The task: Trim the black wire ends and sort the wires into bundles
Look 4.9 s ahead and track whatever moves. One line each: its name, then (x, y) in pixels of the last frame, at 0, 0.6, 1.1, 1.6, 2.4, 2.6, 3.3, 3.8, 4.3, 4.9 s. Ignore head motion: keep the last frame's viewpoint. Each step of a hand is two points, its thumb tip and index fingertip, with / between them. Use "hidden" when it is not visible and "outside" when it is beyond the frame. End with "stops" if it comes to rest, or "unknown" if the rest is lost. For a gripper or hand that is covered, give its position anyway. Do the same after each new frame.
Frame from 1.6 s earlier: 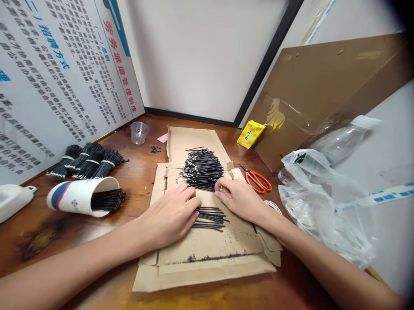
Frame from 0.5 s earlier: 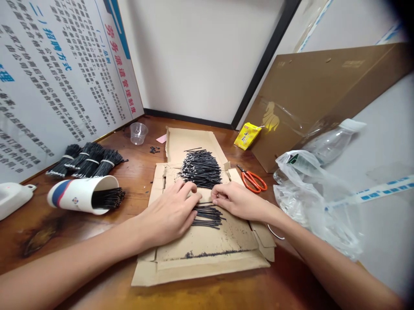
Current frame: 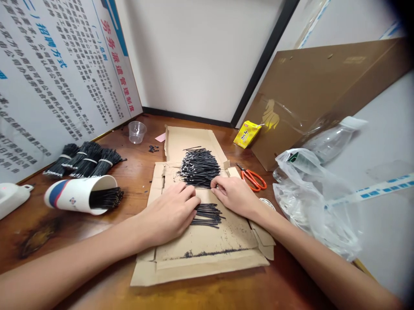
thin black wire: hidden (203, 190) (203, 191) (208, 202) hidden hidden hidden hidden hidden hidden
right hand: (216, 189)/(213, 191) (217, 192)/(214, 195) (216, 189)/(211, 192) (219, 187)/(215, 191) (220, 199)/(219, 203) (218, 199)/(217, 203) (216, 200)/(213, 202) (218, 190)/(213, 194) (219, 191)/(215, 195) (217, 196)/(214, 200)

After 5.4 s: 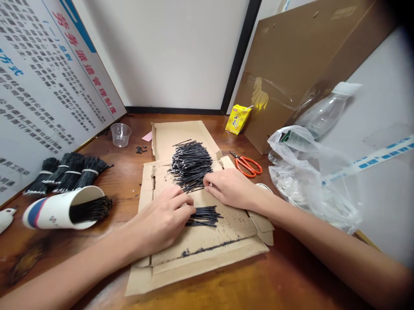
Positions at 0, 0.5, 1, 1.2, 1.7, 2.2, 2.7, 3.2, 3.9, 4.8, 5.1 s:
bunch of aligned black wires: (201, 216) (201, 216) (202, 218) (202, 219) (201, 222) (205, 227) (203, 232) (206, 233) stops
thin black wire: hidden hidden hidden hidden (198, 210) (208, 215) hidden hidden hidden hidden hidden
thin black wire: hidden hidden hidden hidden hidden hidden hidden hidden (196, 193) (193, 191) (199, 206)
left hand: (189, 211)/(196, 217) (189, 211)/(196, 217) (188, 213)/(197, 218) (187, 218)/(195, 224) (191, 223)/(198, 225) (193, 224)/(200, 236) (191, 227)/(201, 219) (191, 230)/(202, 230) (192, 230)/(200, 233) (192, 232)/(198, 234) (191, 232)/(198, 236)
right hand: (209, 185)/(211, 190) (209, 187)/(206, 190) (209, 187)/(210, 193) (208, 192)/(207, 194) (206, 209)/(207, 217) (205, 187)/(200, 191) (203, 207)/(207, 215) (206, 188)/(206, 194) (209, 191)/(212, 199) (208, 190)/(207, 192) (207, 199)/(209, 204)

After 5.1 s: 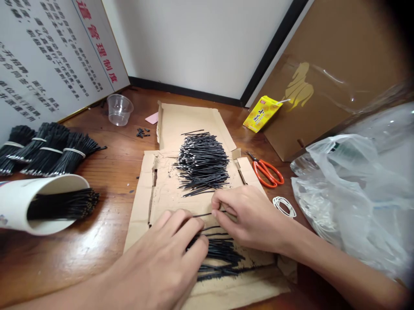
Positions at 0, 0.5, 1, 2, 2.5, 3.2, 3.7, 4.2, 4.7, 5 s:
thin black wire: (205, 214) (205, 213) (213, 220) hidden hidden hidden hidden hidden hidden hidden
thin black wire: hidden hidden (199, 197) (209, 218) (210, 218) (210, 215) (216, 220) hidden hidden hidden
thin black wire: hidden hidden hidden (196, 191) (197, 192) (212, 217) (217, 222) hidden hidden hidden
thin black wire: hidden hidden hidden hidden hidden (212, 195) (206, 190) (215, 224) hidden hidden
left hand: (195, 253)/(202, 256) (194, 251)/(204, 250) (199, 251)/(204, 252) (202, 254)/(214, 250) (201, 253)/(213, 250) (201, 254)/(209, 253) (202, 258)/(204, 261) (201, 259)/(209, 248) (199, 257)/(208, 250) (197, 251)/(207, 245)
right hand: (217, 207)/(217, 213) (214, 209)/(215, 219) (215, 195)/(209, 196) (215, 193)/(208, 192) (214, 193)/(207, 190) (219, 197)/(217, 198) (224, 189)/(222, 196) (222, 187)/(216, 191) (226, 200)/(224, 204) (226, 204)/(224, 208)

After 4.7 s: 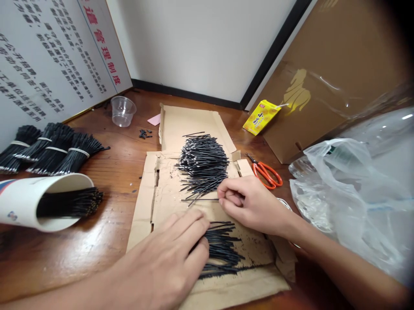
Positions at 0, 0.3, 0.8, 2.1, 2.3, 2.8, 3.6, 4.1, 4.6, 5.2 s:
thin black wire: (204, 200) (209, 204) (213, 217) (218, 220) hidden hidden hidden hidden hidden hidden
thin black wire: hidden hidden hidden (205, 195) (211, 215) (218, 220) hidden hidden hidden hidden
thin black wire: hidden hidden hidden hidden hidden (212, 198) (213, 215) (220, 218) hidden hidden
thin black wire: hidden hidden hidden hidden hidden hidden hidden hidden (209, 193) (224, 221)
left hand: (201, 253)/(210, 248) (199, 248)/(209, 244) (204, 255)/(210, 248) (197, 251)/(210, 248) (196, 251)/(207, 243) (196, 250)/(209, 247) (193, 249)/(205, 242) (191, 247)/(207, 244) stops
right hand: (227, 200)/(225, 204) (227, 203)/(225, 208) (223, 186)/(223, 193) (216, 197)/(215, 200) (217, 210)/(221, 221) (223, 197)/(222, 204) (223, 206)/(222, 215) (224, 189)/(223, 196) (226, 194)/(225, 200) (223, 189)/(220, 194)

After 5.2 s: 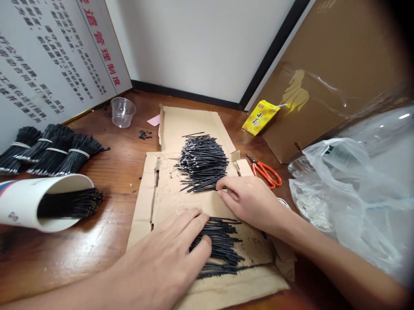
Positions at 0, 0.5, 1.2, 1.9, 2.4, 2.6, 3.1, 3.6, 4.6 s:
right hand: (222, 189)/(220, 194) (223, 193)/(223, 200) (226, 201)/(199, 188) (221, 185)/(215, 187) (219, 185)/(216, 190) (221, 207)/(221, 213) (219, 189)/(218, 193) (219, 204)/(217, 211) (226, 207)/(224, 214)

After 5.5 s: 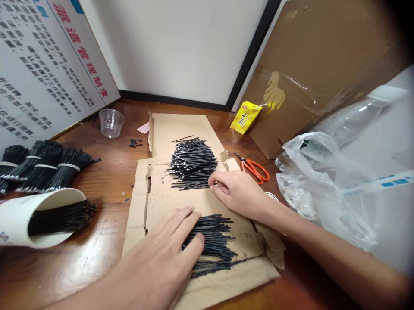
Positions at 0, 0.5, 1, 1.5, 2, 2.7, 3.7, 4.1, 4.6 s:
bunch of aligned black wires: (210, 245) (211, 244) (210, 244) (210, 243) (211, 244) (212, 257) (210, 248) stops
thin black wire: hidden hidden hidden hidden hidden hidden (189, 194) (195, 196) (205, 212)
left hand: (182, 250)/(201, 242) (180, 251)/(200, 240) (182, 250)/(200, 241) (182, 252)/(200, 242) (184, 250)/(200, 240) (195, 263)/(198, 252) (191, 253)/(199, 247) (189, 253)/(199, 246) (188, 250)/(200, 247)
right hand: (216, 185)/(211, 189) (217, 203)/(216, 210) (214, 184)/(210, 190) (217, 188)/(213, 192) (217, 186)/(213, 190) (214, 190)/(213, 194) (211, 192)/(210, 198) (212, 196)/(212, 203) (208, 191)/(203, 193)

